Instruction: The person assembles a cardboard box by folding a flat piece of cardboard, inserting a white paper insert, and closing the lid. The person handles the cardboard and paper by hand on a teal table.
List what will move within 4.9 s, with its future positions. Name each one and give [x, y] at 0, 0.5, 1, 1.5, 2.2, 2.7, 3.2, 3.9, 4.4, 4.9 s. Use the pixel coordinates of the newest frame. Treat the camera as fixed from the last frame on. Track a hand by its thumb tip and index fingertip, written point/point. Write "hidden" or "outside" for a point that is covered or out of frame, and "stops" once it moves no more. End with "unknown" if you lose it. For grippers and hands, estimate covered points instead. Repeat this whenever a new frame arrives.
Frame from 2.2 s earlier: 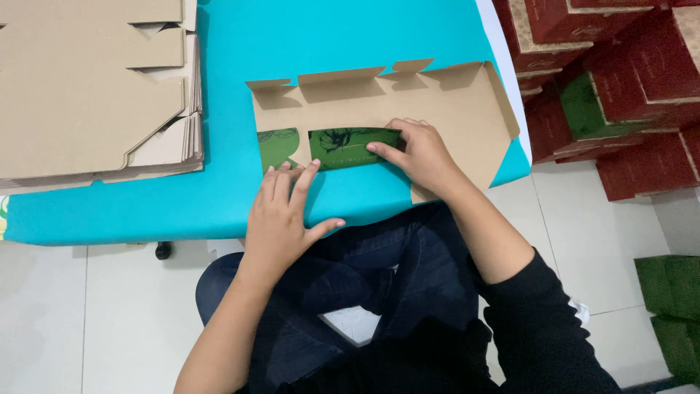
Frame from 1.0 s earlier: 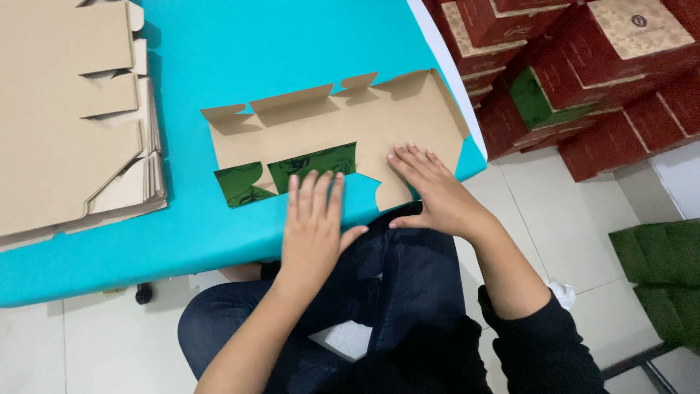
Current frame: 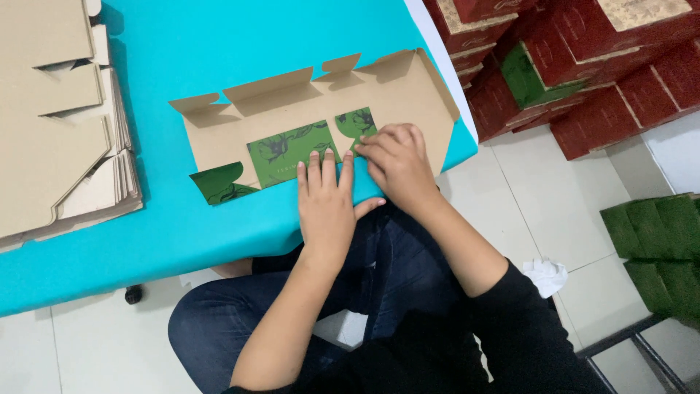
green and brown cardboard box: [315, 126] [320, 125] [315, 124] [309, 126] [311, 124] [304, 128] [308, 125] [309, 114] [291, 109] [290, 108]
left hand: [384, 203]/[349, 155] [385, 206]/[347, 158] [415, 194]/[384, 142] [424, 197]/[401, 131] [420, 194]/[391, 137] [224, 229]/[209, 224] [211, 216]/[183, 207] [290, 152]/[297, 149] stops
right hand: [367, 157]/[357, 150] [411, 159]/[393, 140] [444, 177]/[442, 117] [425, 122]/[436, 106] [421, 120]/[472, 62] [377, 150]/[403, 86] [368, 134]/[359, 100] [362, 138]/[363, 140] [305, 136]/[317, 141] [310, 146]/[314, 147]

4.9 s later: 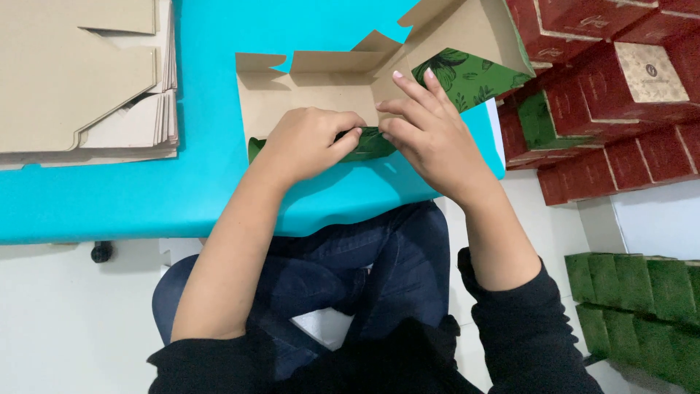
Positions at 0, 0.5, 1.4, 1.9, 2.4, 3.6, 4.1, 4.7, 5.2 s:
green and brown cardboard box: [372, 88] [372, 89] [384, 99] [377, 102] [360, 106] [378, 115] [380, 116] [384, 114] [376, 121]
left hand: [355, 133]/[360, 133] [363, 133]/[365, 128] [344, 118]/[370, 88] [321, 162]/[313, 120] [329, 160]/[327, 158] [346, 155]/[346, 156] [368, 154]/[359, 158] [375, 148]/[362, 138] [317, 113]/[282, 72]
right hand: [387, 129]/[389, 131] [389, 125]/[381, 133] [368, 143]/[367, 132] [378, 139]/[383, 142] [364, 144]/[363, 148] [378, 154]/[372, 149] [382, 157]/[374, 154] [377, 157]/[375, 155] [379, 158]/[368, 155]

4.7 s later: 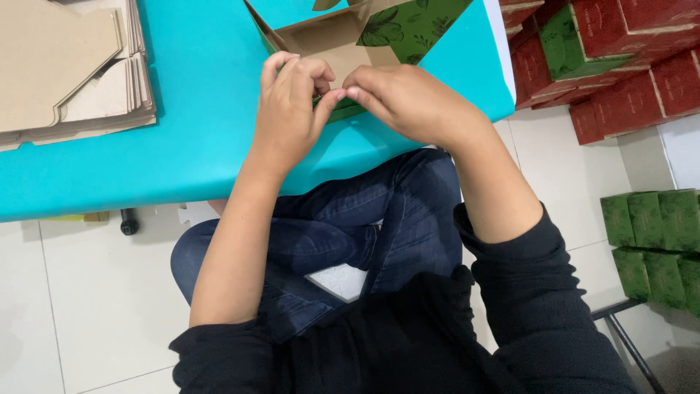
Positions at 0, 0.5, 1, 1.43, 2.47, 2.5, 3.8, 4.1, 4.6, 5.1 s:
green and brown cardboard box: [350, 46] [342, 55] [348, 49] [351, 38] [387, 29] [386, 29] [273, 25] [273, 26] [270, 30] [266, 29]
left hand: [345, 87]/[328, 77] [274, 53]/[227, 10] [299, 65]/[256, 24] [353, 123]/[361, 94] [356, 18]/[337, 21] [356, 19]/[336, 22] [308, 61]/[302, 62] [309, 59]/[302, 60] [307, 63]/[307, 66] [307, 60]/[318, 29]
right hand: [349, 98]/[351, 97] [351, 98]/[339, 95] [388, 62]/[399, 75] [390, 51]/[416, 56] [432, 67]/[432, 84] [432, 67]/[430, 83] [347, 53]/[337, 51] [347, 59]/[335, 62] [333, 59]/[320, 57] [332, 66]/[318, 61]

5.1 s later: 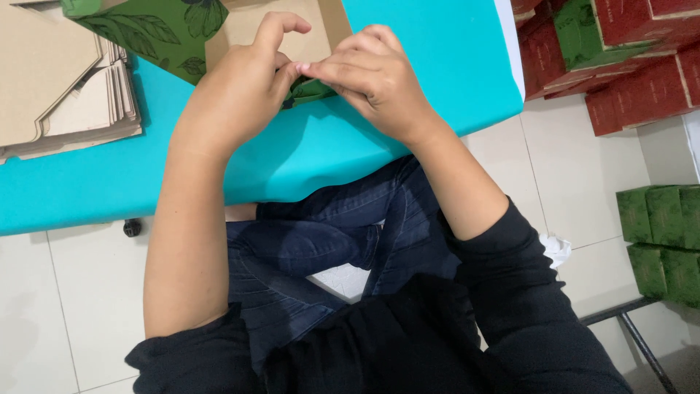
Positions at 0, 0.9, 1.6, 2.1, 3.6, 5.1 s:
green and brown cardboard box: [246, 38] [271, 42] [261, 57] [277, 56] outside outside
left hand: [293, 69]/[303, 35] [302, 103]/[290, 55] [271, 81]/[275, 66] [279, 73]/[281, 65] [264, 75]/[267, 70] outside
right hand: [319, 76]/[304, 71] [306, 77]/[288, 67] [303, 72]/[288, 65] [304, 76]/[293, 74] outside outside

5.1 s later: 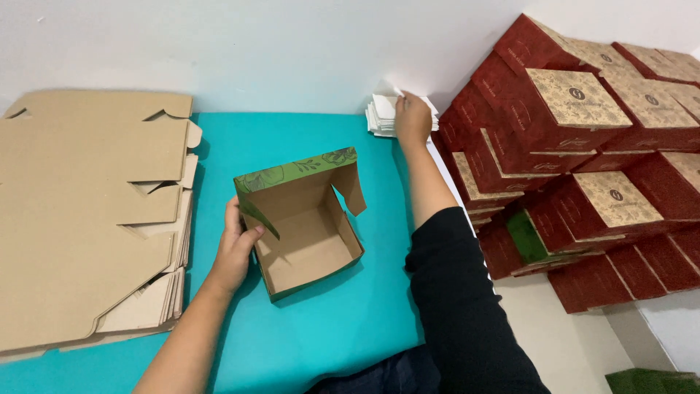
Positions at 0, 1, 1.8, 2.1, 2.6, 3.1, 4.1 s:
green and brown cardboard box: [303, 224] [303, 236] [309, 236] [309, 239] stops
white paper insert: [398, 96] [284, 264] [308, 269] stops
left hand: [262, 227]/[257, 194] [243, 229]/[239, 190] [285, 245]/[245, 191] [279, 247]/[243, 192] [274, 250]/[239, 195] [270, 252]/[239, 195] [258, 246]/[244, 194]
right hand: [401, 100]/[402, 95] [275, 281]/[284, 274] [361, 206]/[361, 184] [366, 207]/[359, 188] [367, 211]/[360, 196] [364, 216]/[362, 201] [364, 228]/[361, 204]

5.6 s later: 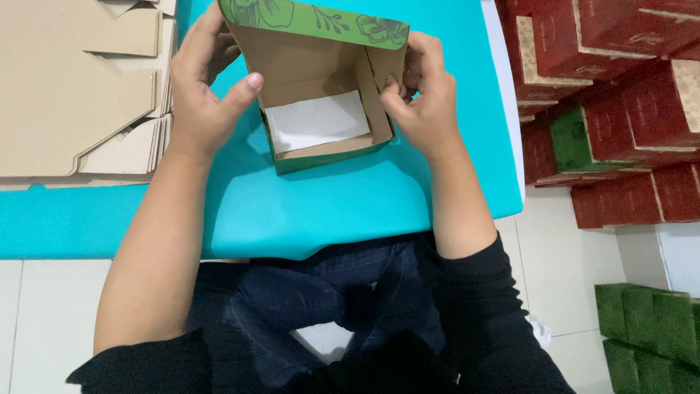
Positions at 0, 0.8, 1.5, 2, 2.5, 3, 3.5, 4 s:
green and brown cardboard box: [322, 88] [315, 72] [320, 80] [321, 92] [321, 92] [315, 87] [305, 88] [301, 103]
left hand: [258, 73]/outside [249, 73]/outside [260, 76]/outside [254, 78]/outside [261, 81]/[249, 83] [236, 68]/[228, 97] [224, 66]/[213, 103] [229, 102]/[215, 111]
right hand: [393, 84]/[396, 45] [251, 110]/[276, 111] [263, 103]/[280, 111] [381, 45]/outside [388, 69]/[386, 23] [388, 75]/[381, 22] [385, 82]/[372, 32] [367, 85]/[363, 47]

